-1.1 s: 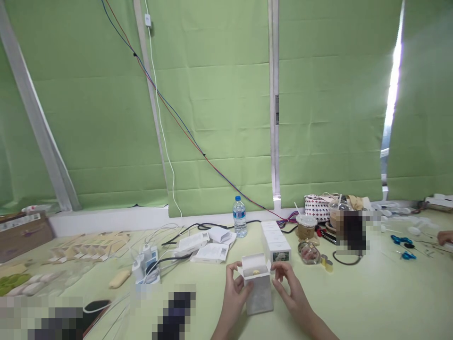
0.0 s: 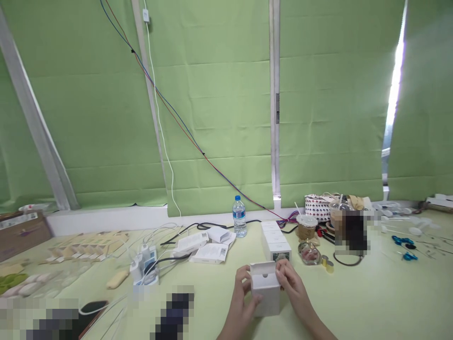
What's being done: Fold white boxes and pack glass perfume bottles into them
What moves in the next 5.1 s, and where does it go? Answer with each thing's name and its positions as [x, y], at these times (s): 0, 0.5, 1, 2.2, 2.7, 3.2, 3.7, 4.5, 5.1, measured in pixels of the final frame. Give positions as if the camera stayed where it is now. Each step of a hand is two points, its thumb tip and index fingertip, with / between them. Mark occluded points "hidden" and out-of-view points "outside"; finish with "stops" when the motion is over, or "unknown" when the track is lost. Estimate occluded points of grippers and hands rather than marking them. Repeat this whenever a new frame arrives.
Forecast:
left hand: [259, 293]/[252, 281] [260, 293]/[252, 281] [261, 293]/[257, 284] [261, 293]/[255, 284] [259, 293]/[250, 285] [252, 282]/[251, 287] [253, 284]/[250, 290] [254, 288]/[251, 292] [256, 284]/[253, 282]
right hand: [278, 271]/[282, 285] [275, 272]/[282, 283] [277, 274]/[278, 271] [278, 279]/[267, 279] [273, 276]/[266, 279] [272, 277]/[265, 280] [272, 277]/[264, 280] [273, 279]/[265, 282] [272, 279]/[266, 283]

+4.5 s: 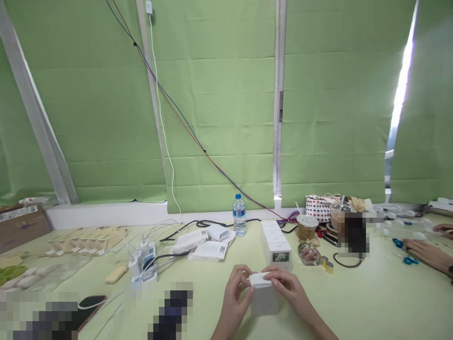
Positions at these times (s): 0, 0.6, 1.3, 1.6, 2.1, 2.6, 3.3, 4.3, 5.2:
white perfume box with red picture: [264, 294] [264, 293] [272, 304] [270, 295] [265, 286] [279, 281] [284, 267] [279, 259] [279, 259]
left hand: [253, 287]/[250, 291] [256, 283]/[253, 280] [269, 305]/[261, 277] [262, 296]/[261, 276] [257, 292]/[258, 273] [269, 304]/[259, 264] [278, 280]/[267, 257] [268, 257]/[262, 246] [226, 257]/[225, 244]
right hand: [273, 279]/[264, 281] [272, 278]/[266, 282] [280, 274]/[264, 281] [283, 275]/[268, 269] [271, 281]/[265, 270] [288, 291]/[280, 271] [290, 275]/[285, 262] [286, 261]/[288, 248] [275, 287]/[264, 279]

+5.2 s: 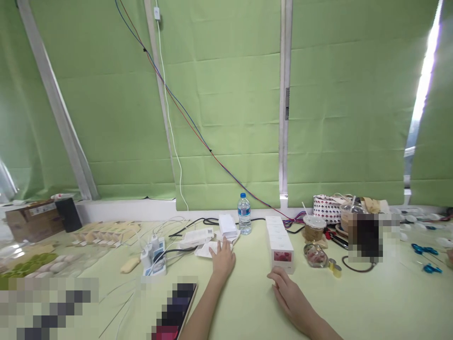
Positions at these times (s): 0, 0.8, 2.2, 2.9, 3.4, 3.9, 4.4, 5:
white perfume box with yellow picture: [208, 250] [208, 250] [208, 253] [244, 267] [233, 256] [241, 266] [264, 289] [272, 283]
plain white cardboard insert: [227, 225] [226, 224] [260, 277] [257, 312] [258, 287] [263, 279] [243, 266] [243, 266]
left hand: [230, 255]/[230, 242] [229, 242]/[232, 240] [220, 263]/[225, 251] [246, 283]/[236, 252] [218, 243]/[245, 250] [226, 254]/[254, 259] [246, 269]/[278, 281] [267, 272]/[263, 254]
right hand: [277, 287]/[266, 278] [277, 290]/[264, 282] [277, 287]/[270, 280] [273, 333]/[259, 289] [274, 299]/[264, 280] [273, 292]/[265, 288] [287, 274]/[279, 255] [287, 270]/[285, 252]

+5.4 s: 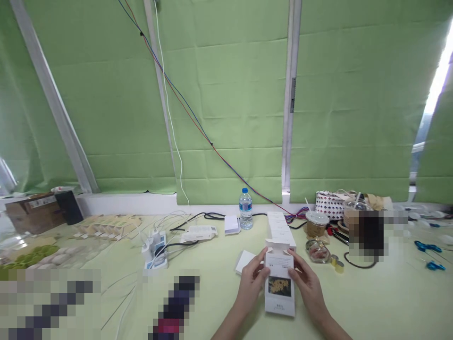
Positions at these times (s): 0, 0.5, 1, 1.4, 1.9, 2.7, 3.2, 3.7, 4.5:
white perfume box with yellow picture: [280, 281] [278, 279] [277, 283] [282, 292] [283, 298] stops
left hand: [269, 267]/[268, 248] [268, 266]/[268, 252] [269, 266]/[266, 248] [275, 272]/[273, 254] [278, 275]/[278, 258] [274, 272]/[269, 252] [277, 275]/[274, 256] [275, 274]/[271, 254] [271, 270]/[269, 260]
right hand: [290, 267]/[287, 252] [289, 269]/[284, 257] [292, 267]/[290, 251] [306, 257]/[291, 247] [293, 261]/[285, 257] [292, 264]/[282, 259] [290, 264]/[281, 261] [289, 266]/[280, 265] [288, 266]/[282, 261]

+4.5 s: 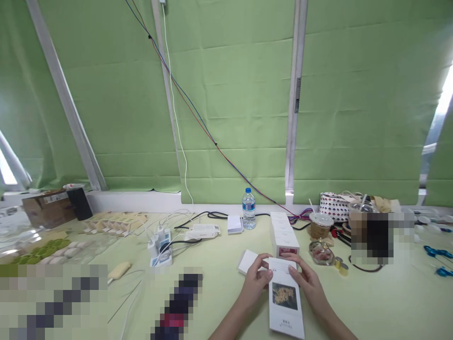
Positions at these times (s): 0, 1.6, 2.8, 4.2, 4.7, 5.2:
white perfume box with yellow picture: [285, 296] [270, 280] [278, 272] [283, 277] [287, 281] [288, 277]
plain white cardboard insert: [248, 262] [248, 262] [248, 262] [248, 262] [248, 262] [260, 276]
left hand: [274, 270]/[272, 260] [255, 258]/[260, 261] [274, 284]/[279, 259] [275, 283]/[272, 258] [264, 273]/[264, 255] [262, 295]/[262, 254]
right hand: [291, 266]/[285, 261] [277, 285]/[268, 281] [292, 276]/[283, 260] [292, 271]/[294, 282] [297, 267]/[298, 279] [300, 262]/[298, 268]

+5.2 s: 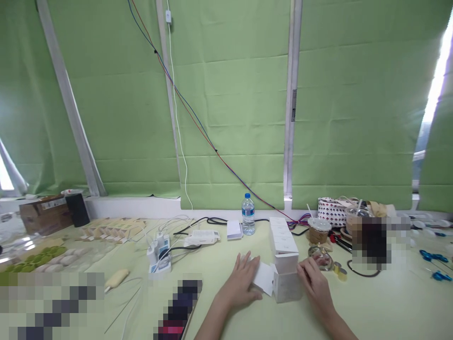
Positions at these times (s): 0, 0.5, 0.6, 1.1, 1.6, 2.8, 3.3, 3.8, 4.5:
white perfume box with yellow picture: [288, 280] [286, 277] [286, 278] [286, 278] [290, 268] [290, 268] [290, 268] [290, 268] [294, 289]
plain white cardboard insert: [261, 276] [254, 270] [252, 260] [259, 275] [268, 283] [260, 288] [253, 306] [277, 284] [306, 258]
left hand: [262, 302]/[262, 259] [251, 286]/[250, 256] [251, 276]/[248, 249] [259, 279]/[246, 239] [268, 299]/[260, 254] [259, 296]/[249, 269] [263, 310]/[273, 301] [276, 309]/[271, 295] [282, 299]/[283, 265]
right hand: [299, 266]/[297, 273] [301, 266]/[296, 265] [302, 266]/[297, 264] [300, 285]/[295, 273] [279, 327]/[273, 285] [282, 315]/[277, 294] unknown

